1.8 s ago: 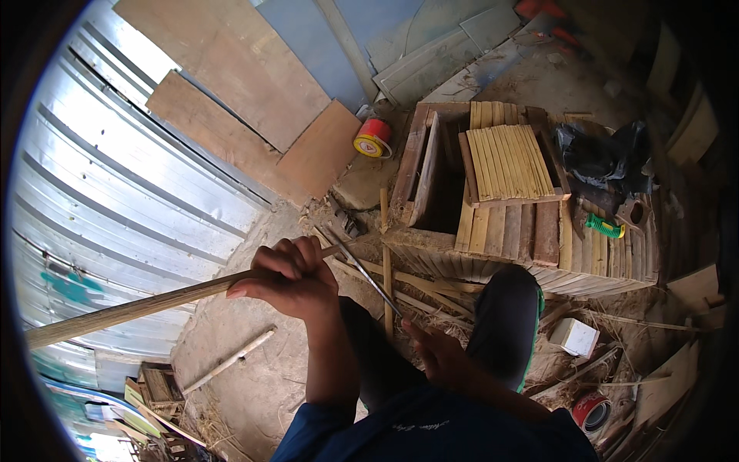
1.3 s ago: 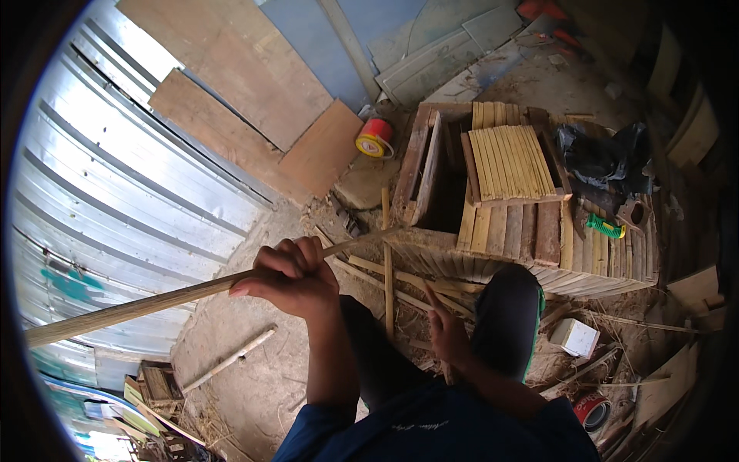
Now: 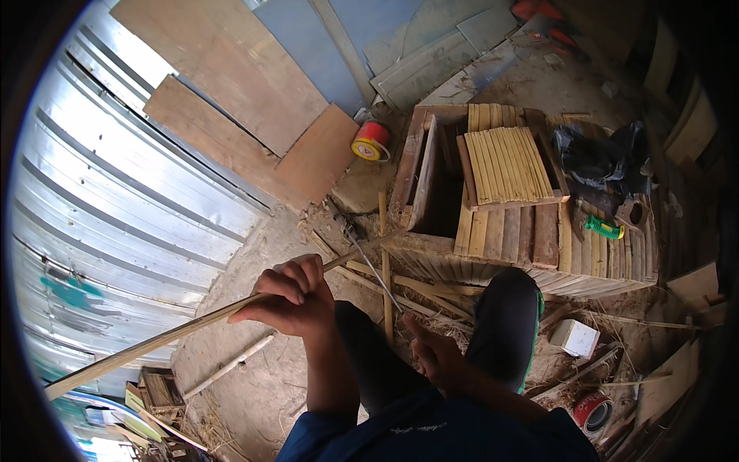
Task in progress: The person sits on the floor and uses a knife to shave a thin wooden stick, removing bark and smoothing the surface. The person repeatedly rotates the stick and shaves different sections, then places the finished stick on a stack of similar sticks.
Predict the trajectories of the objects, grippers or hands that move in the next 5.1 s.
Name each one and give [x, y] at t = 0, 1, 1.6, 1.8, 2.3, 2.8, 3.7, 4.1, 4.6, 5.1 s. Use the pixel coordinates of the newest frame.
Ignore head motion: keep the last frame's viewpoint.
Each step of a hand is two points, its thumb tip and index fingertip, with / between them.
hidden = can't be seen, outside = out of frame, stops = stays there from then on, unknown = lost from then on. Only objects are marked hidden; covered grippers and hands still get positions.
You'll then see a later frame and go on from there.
long thin bamboo stick: [271, 293] [276, 311] [266, 298] [265, 297] [275, 310] [278, 307] [272, 291] [276, 299] [296, 278] [276, 311]
machete with wooden handle: [396, 304] [432, 299] [434, 298] [446, 299] [449, 305] [450, 297] [466, 296] [441, 308] [453, 290] [460, 294]
left hand: [220, 323]/[292, 303] [225, 336]/[298, 326] [235, 322]/[302, 304] [239, 323]/[304, 298] [254, 337]/[316, 308] [247, 328]/[317, 309] [232, 306]/[300, 300] [239, 315]/[305, 309] [289, 277]/[344, 282] [232, 333]/[300, 321]
right hand: [420, 340]/[413, 308] [433, 328]/[429, 300] [443, 321]/[439, 293] [453, 324]/[451, 295] [460, 330]/[453, 302] [464, 330]/[459, 296] [479, 327]/[472, 299] [459, 341]/[446, 313] [467, 332]/[455, 301] [472, 332]/[470, 300]

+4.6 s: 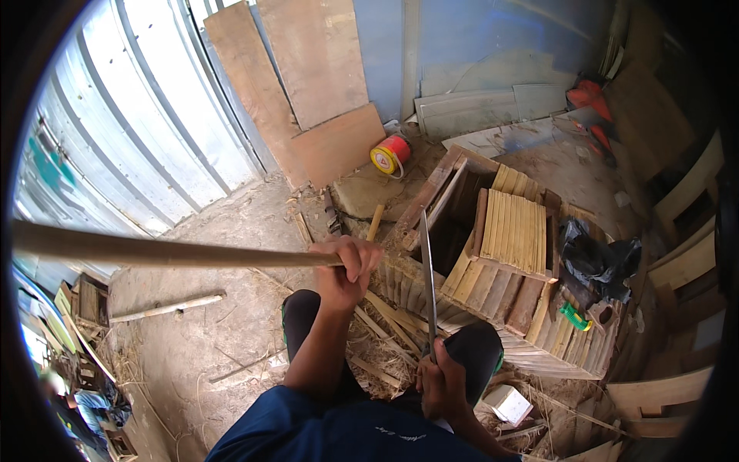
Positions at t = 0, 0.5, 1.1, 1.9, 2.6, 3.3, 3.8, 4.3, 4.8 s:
long thin bamboo stick: [306, 259] [280, 285] [275, 288] [267, 274] [277, 302] [263, 313] [367, 329] [461, 311] [510, 302]
machete with wooden handle: [432, 323] [433, 328] [409, 332] [417, 326] [503, 290] [514, 307] [539, 338] [614, 382] [606, 393]
left hand: [304, 255]/[348, 280] [224, 292]/[298, 304] [226, 289]/[296, 302] [212, 275]/[277, 290] [181, 303]/[205, 314] [174, 299]/[199, 318] [210, 292]/[214, 289] [295, 276]/[298, 290] [514, 308]/[509, 300]
right hand: [431, 365]/[431, 334] [434, 367]/[440, 337] [412, 363]/[410, 332] [415, 347]/[416, 319] [472, 308]/[469, 290] [488, 308]/[493, 296] [523, 334]/[523, 329] [619, 367]/[615, 367] [607, 382]/[607, 369]

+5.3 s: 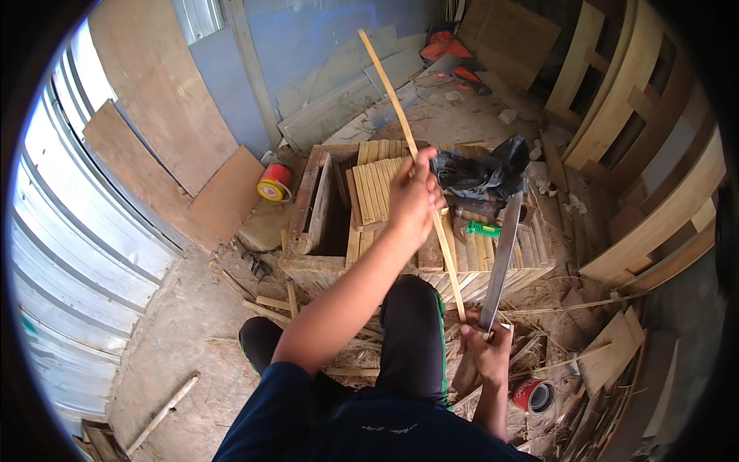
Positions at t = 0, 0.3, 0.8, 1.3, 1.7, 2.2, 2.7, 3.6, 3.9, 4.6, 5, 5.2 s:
long thin bamboo stick: [427, 185] [451, 231] [455, 237] [453, 239] stops
machete with wooden handle: [490, 310] [499, 335] [505, 330] [506, 324] [507, 327] [500, 327] [494, 331] [493, 327] [494, 327] [494, 328] [496, 331] [502, 332]
left hand: [422, 155]/[436, 156] [450, 214]/[442, 207] [442, 221]/[436, 197] [442, 226]/[436, 200] [441, 225]/[426, 195] [439, 230]/[431, 199] [420, 229]/[431, 200] [419, 231]/[429, 200] [419, 232]/[428, 199] [416, 232]/[431, 208] [422, 221]/[432, 203] [424, 215]/[432, 204]
right hand: [463, 327]/[465, 316] [480, 357]/[481, 357] [490, 349]/[493, 350] [490, 344]/[494, 344] [494, 349]/[498, 347] [488, 353]/[493, 349] [482, 357]/[487, 353] [483, 351]/[487, 348] [483, 351]/[487, 348] [482, 353]/[487, 348] [486, 347]/[492, 350] [495, 344]/[499, 345]

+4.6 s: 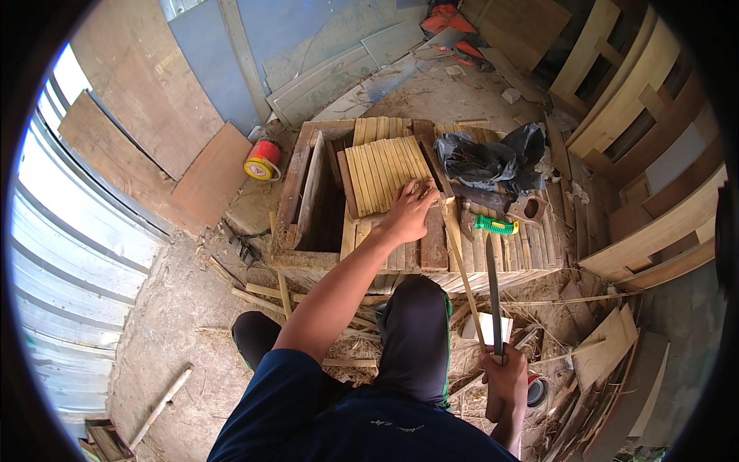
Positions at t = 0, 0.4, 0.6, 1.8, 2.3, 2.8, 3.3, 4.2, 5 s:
long thin bamboo stick: [453, 240] [454, 240] [457, 239] [454, 234] [435, 242] [456, 233] stops
machete with wooden handle: [497, 331] [499, 336] [505, 336] [541, 334] [549, 337] [527, 342] [512, 341] [518, 331] [537, 326]
left hand: [417, 222]/[435, 196] [424, 209]/[436, 190] [426, 204]/[436, 192] [424, 207]/[421, 201] [406, 225]/[410, 216] [441, 216]/[445, 207] [441, 208]/[446, 200] [435, 193]/[432, 181] [426, 186]/[426, 183]
right hand: [483, 357]/[488, 351] [488, 352]/[494, 355] [497, 348]/[501, 349] [530, 344]/[536, 344] [533, 348]/[544, 342] [507, 357]/[509, 356] [499, 354]/[499, 356] [515, 338]/[505, 346] [531, 331]/[525, 329]

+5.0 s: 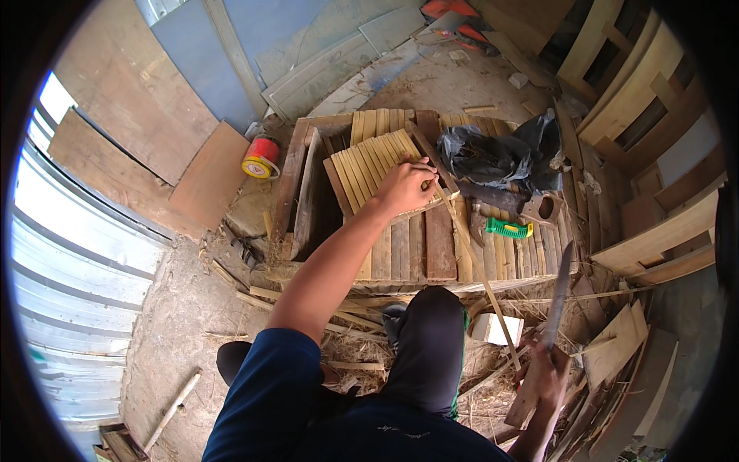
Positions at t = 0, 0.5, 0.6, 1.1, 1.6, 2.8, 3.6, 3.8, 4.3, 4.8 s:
machete with wooden handle: [548, 337] [561, 251] [549, 228] [518, 179] [512, 176] stops
right hand: [542, 343]/[536, 339] [566, 259]/[572, 254] [556, 237]/[566, 231] [528, 183]/[543, 176] [525, 178]/[539, 170] [523, 179]/[539, 170] [517, 178]/[533, 167] stops

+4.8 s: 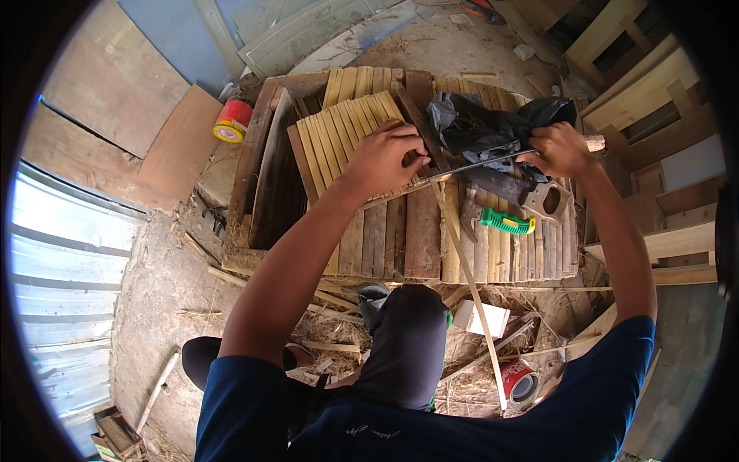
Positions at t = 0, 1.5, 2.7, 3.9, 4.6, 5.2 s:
long thin bamboo stick: [457, 243] [457, 245] [457, 243] [277, 133] [250, 219] [258, 242]
machete with wooden handle: [509, 157] [508, 159] [542, 148] [579, 237] [410, 163] [422, 160]
left hand: [424, 160]/[418, 154] [426, 160]/[418, 157] [429, 161]/[420, 156] [220, 177]/[214, 174] [202, 279]/[197, 287] [225, 279]/[221, 272]
right hand: [522, 160]/[540, 153] [517, 163]/[536, 153] [548, 159]/[560, 161] [583, 299]/[580, 288] [432, 188]/[441, 176] [543, 207]/[530, 177]

